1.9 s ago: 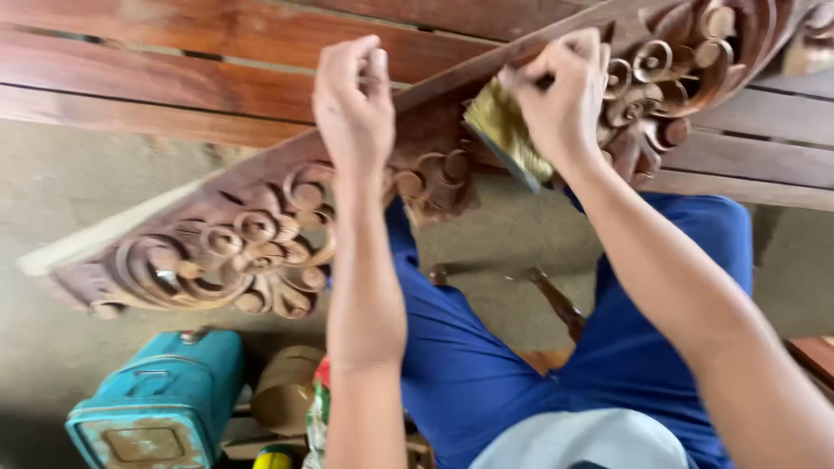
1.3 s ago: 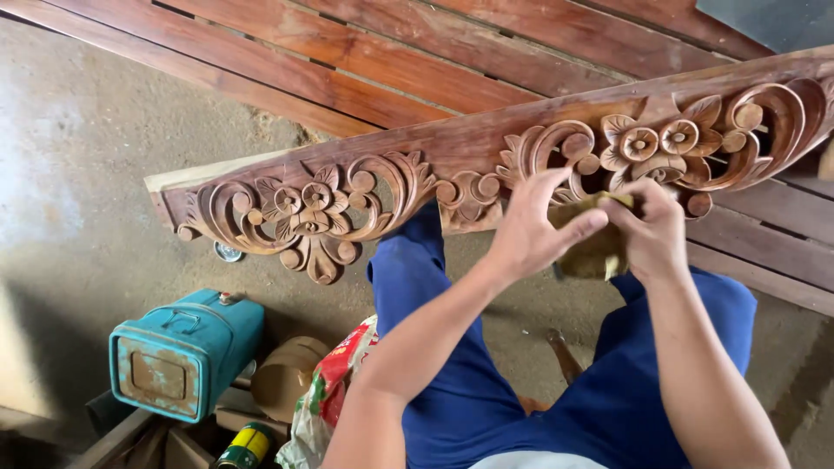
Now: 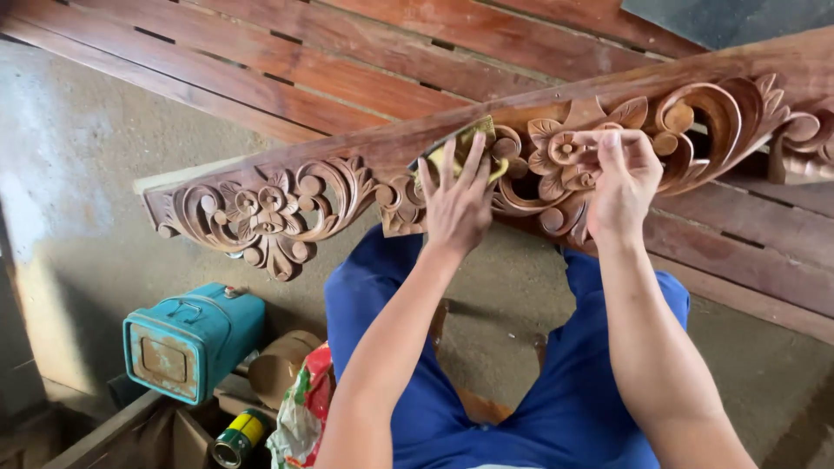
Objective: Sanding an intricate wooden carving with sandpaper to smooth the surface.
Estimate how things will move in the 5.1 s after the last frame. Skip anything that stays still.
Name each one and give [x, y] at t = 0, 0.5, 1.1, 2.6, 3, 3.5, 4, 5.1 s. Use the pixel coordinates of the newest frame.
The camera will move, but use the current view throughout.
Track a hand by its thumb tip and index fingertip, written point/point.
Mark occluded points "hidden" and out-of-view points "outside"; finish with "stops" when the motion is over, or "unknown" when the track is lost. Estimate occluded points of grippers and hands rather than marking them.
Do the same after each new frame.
sandpaper sheet, dark gray with yellow backing: [463, 150] [452, 158] [452, 163] [503, 99] [486, 78] [537, 73] [485, 77] [586, 213]
left hand: [493, 182]/[487, 155] [492, 183]/[483, 170] [493, 193]/[488, 168] [523, 124]/[541, 107] [495, 124]/[520, 103] [559, 114]/[576, 97] [501, 110]/[508, 109] [576, 198]/[580, 192]
right hand: [611, 131]/[602, 140] [617, 121]/[602, 130] [612, 124]/[599, 130] [645, 115]/[635, 126] [644, 115]/[635, 126] [632, 118]/[621, 127] [647, 121]/[634, 123] [584, 230]/[599, 204]

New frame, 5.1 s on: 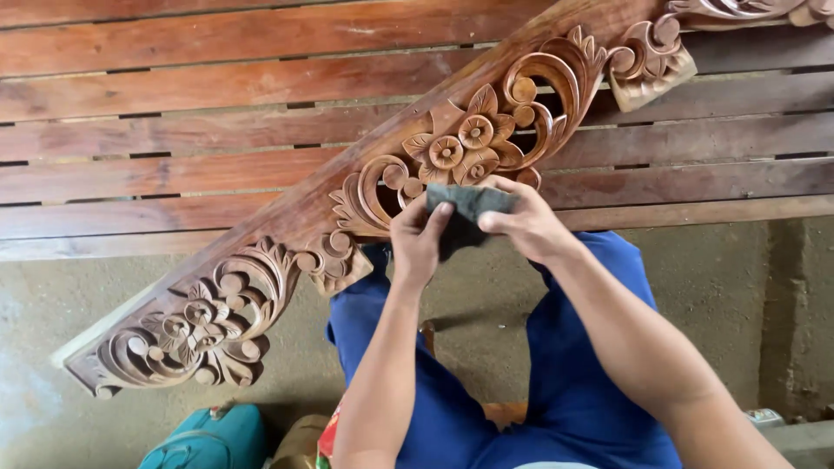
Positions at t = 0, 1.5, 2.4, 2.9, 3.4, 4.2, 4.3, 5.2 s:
sandpaper sheet, dark gray with yellow backing: [465, 215] [497, 117] [444, 117] [494, 193] [506, 213] [654, 284] [710, 265] [572, 150]
left hand: [452, 205]/[453, 199] [375, 178]/[349, 143] [367, 175]/[338, 141] [371, 178]/[342, 143] [413, 229]/[388, 186] [409, 267]/[420, 244] [434, 266]/[418, 240] [425, 111]/[386, 99]
right hand: [470, 232]/[473, 203] [494, 140]/[461, 119] [462, 162]/[432, 125] [484, 214]/[462, 176] [507, 242]/[479, 207] [650, 294]/[658, 268] [706, 263]/[706, 227] [602, 179]/[550, 152]

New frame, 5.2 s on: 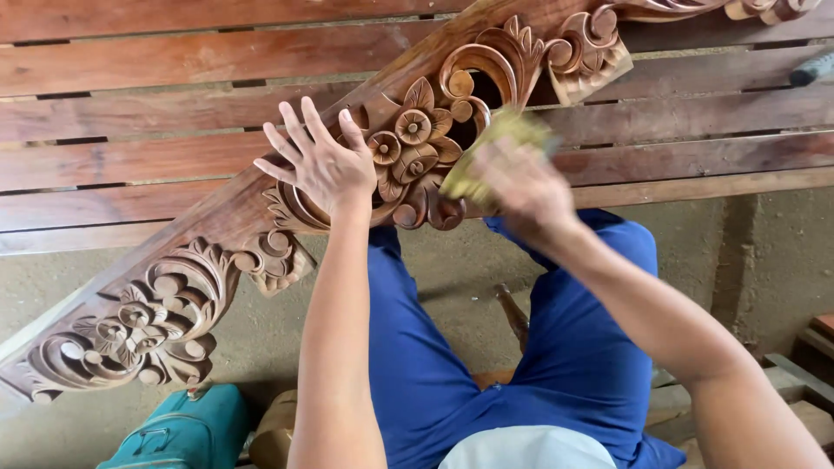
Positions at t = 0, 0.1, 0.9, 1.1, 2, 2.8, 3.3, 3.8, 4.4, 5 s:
sandpaper sheet, dark gray with yellow backing: [498, 154] [571, 99] [514, 54] [529, 86] [521, 78] [510, 47] [491, 19] [490, 55] [489, 101] [505, 150]
left hand: [343, 115]/[303, 98] [341, 115]/[301, 99] [330, 109]/[292, 95] [334, 111]/[295, 95] [329, 114]/[291, 100] [328, 114]/[291, 99] [325, 112]/[290, 98] [328, 113]/[292, 99] [329, 118]/[293, 102] [333, 118]/[297, 104]
right hand: [528, 183]/[476, 156] [606, 118]/[557, 83] [483, 86]/[465, 46] [502, 112]/[484, 81] [500, 107]/[477, 82] [504, 58]/[522, 65] [480, 40]/[503, 38] unknown

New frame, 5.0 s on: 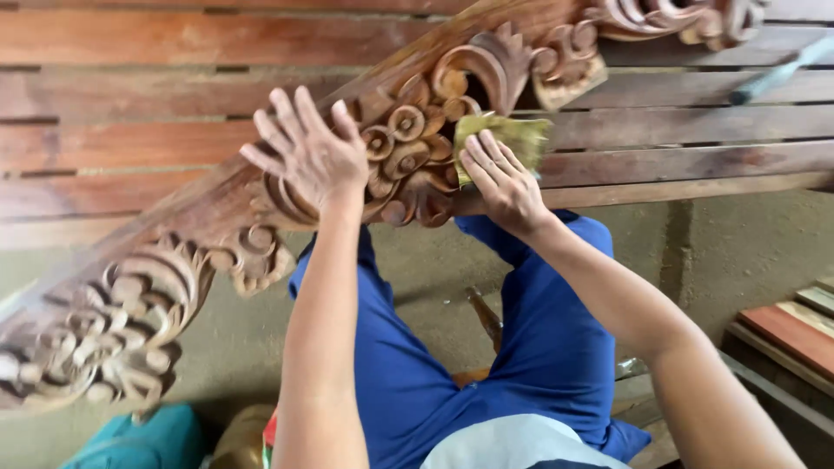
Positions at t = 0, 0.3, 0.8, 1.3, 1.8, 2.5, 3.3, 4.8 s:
sandpaper sheet, dark gray with yellow backing: [503, 146] [537, 117] [528, 142] [462, 314] [402, 200] [380, 204] [424, 224] [441, 228]
left hand: [339, 106]/[299, 90] [347, 104]/[310, 89] [348, 121]/[308, 98] [462, 321]/[459, 306] [440, 197]/[447, 178] [407, 201]/[419, 187] [461, 222]/[469, 203] [467, 251]/[480, 231]
right hand: [488, 163]/[471, 141] [489, 163]/[484, 133] [470, 193]/[486, 145] [476, 287]/[468, 278] [591, 144]/[603, 130] [592, 143]/[604, 130] [593, 143]/[607, 131] [592, 148]/[605, 139]

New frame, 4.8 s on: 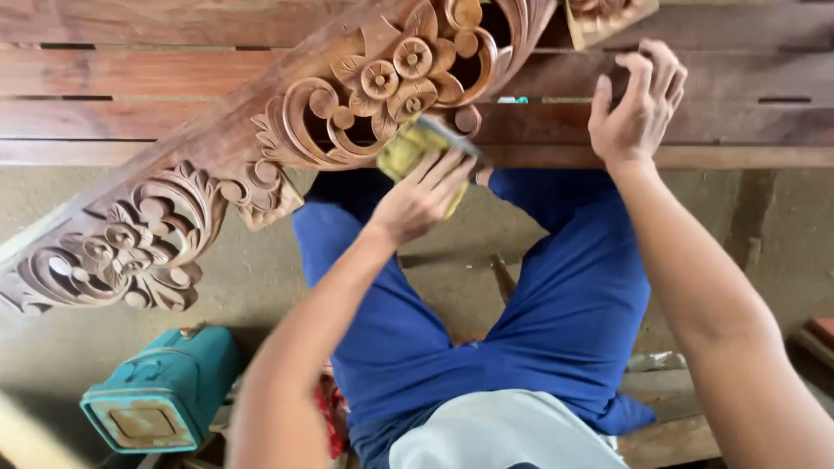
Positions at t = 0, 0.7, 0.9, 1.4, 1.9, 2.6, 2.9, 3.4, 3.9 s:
sandpaper sheet, dark gray with yellow backing: [427, 159] [400, 149] [396, 158] [378, 151] [340, 157] [449, 176] [376, 147] [378, 146] [384, 173]
left hand: [453, 185]/[471, 166] [438, 154]/[434, 162] [440, 149]/[423, 132] [426, 129]/[420, 150] [347, 146]/[350, 153] [401, 162]/[401, 154] [240, 78]/[243, 72] [200, 76]/[210, 72] [178, 83]/[178, 76]
right hand: [607, 69]/[623, 56] [607, 71]/[621, 57] [606, 66]/[620, 54] [605, 70]/[620, 56] [605, 74]/[619, 59] [444, 177]/[459, 171] [369, 153]/[378, 145] [372, 134]/[385, 145] [373, 156]/[382, 167]

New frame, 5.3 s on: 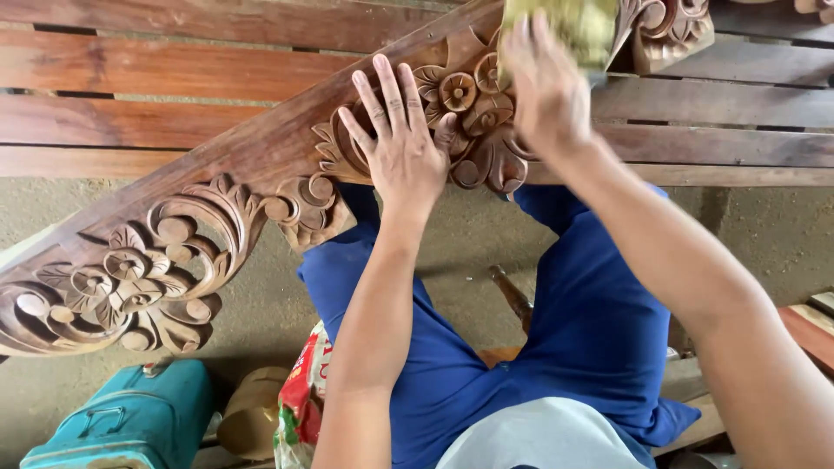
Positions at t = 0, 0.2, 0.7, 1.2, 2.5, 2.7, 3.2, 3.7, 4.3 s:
sandpaper sheet, dark gray with yellow backing: [560, 36] [556, 79] hidden hidden [580, 252] [591, 267] [525, 78] [453, 65] [691, 452]
long floral carved wooden panel: [474, 81] [474, 81] [474, 81] [474, 81] [474, 81] [474, 81] [464, 97] [461, 98] [527, 210]
left hand: [449, 116]/[400, 69] [453, 112]/[398, 68] [477, 129]/[431, 81] [424, 180]/[375, 131] [470, 230]/[459, 229] [459, 232]/[452, 224] [355, 240]/[379, 231] [283, 259]/[294, 230] outside/[172, 465]
right hand: [534, 49]/[517, 50] [541, 112]/[530, 102] [529, 37]/[527, 51] [497, 44]/[486, 34] [588, 228]/[589, 227] [609, 238]/[604, 240] [530, 37]/[553, 39] [417, 8]/[462, 22] unknown

